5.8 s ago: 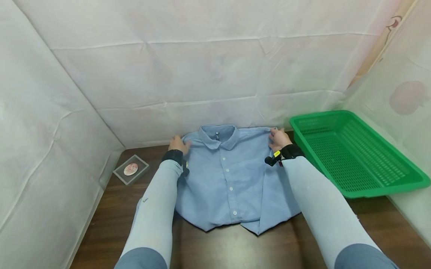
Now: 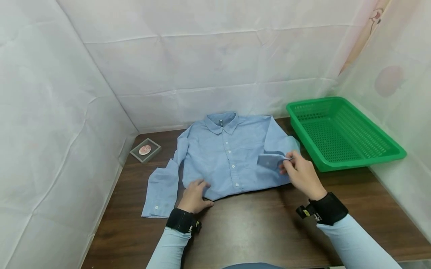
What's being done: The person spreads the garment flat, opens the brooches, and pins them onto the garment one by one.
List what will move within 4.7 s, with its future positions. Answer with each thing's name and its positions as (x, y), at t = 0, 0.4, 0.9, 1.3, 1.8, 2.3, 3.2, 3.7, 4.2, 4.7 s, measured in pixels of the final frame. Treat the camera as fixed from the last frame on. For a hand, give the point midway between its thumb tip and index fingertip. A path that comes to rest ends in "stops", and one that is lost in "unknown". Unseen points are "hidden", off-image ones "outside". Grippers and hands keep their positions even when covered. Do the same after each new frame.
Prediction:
light blue button-up shirt: (233, 166) (233, 166) (233, 166) (233, 166) (234, 166) (233, 166) (231, 157) (230, 156) (233, 167) (232, 168)
right hand: (284, 161) (280, 144) (264, 153) (275, 169) (294, 177) (292, 179) (287, 150) (290, 147) (290, 166) (295, 193)

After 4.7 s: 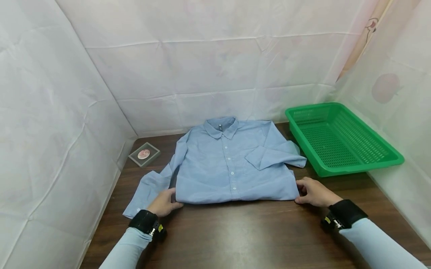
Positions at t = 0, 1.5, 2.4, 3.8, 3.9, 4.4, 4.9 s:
light blue button-up shirt: (232, 172) (234, 189) (235, 194) stops
left hand: (181, 202) (180, 214) (194, 198) (240, 180) stops
right hand: (295, 197) (296, 194) (293, 190) (259, 161) (259, 160) (264, 148) (281, 118)

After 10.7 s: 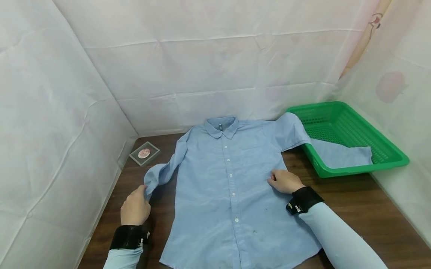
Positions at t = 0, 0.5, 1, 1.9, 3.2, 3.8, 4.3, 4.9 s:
left hand: (142, 194) (119, 174) (103, 194) (123, 185) (110, 188) (93, 184) (105, 207) (90, 161)

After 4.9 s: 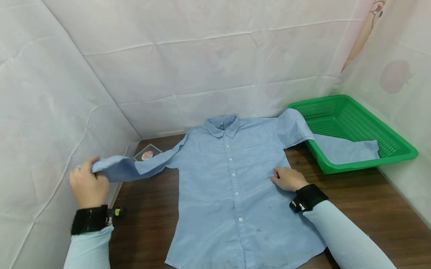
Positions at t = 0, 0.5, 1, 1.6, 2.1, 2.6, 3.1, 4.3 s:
left hand: (91, 166) (61, 141) (80, 145) (143, 207) (153, 231) (165, 234) (182, 196) (197, 181)
right hand: (275, 180) (275, 180) (275, 180) (275, 180) (275, 180) (275, 180) (275, 179) (269, 168)

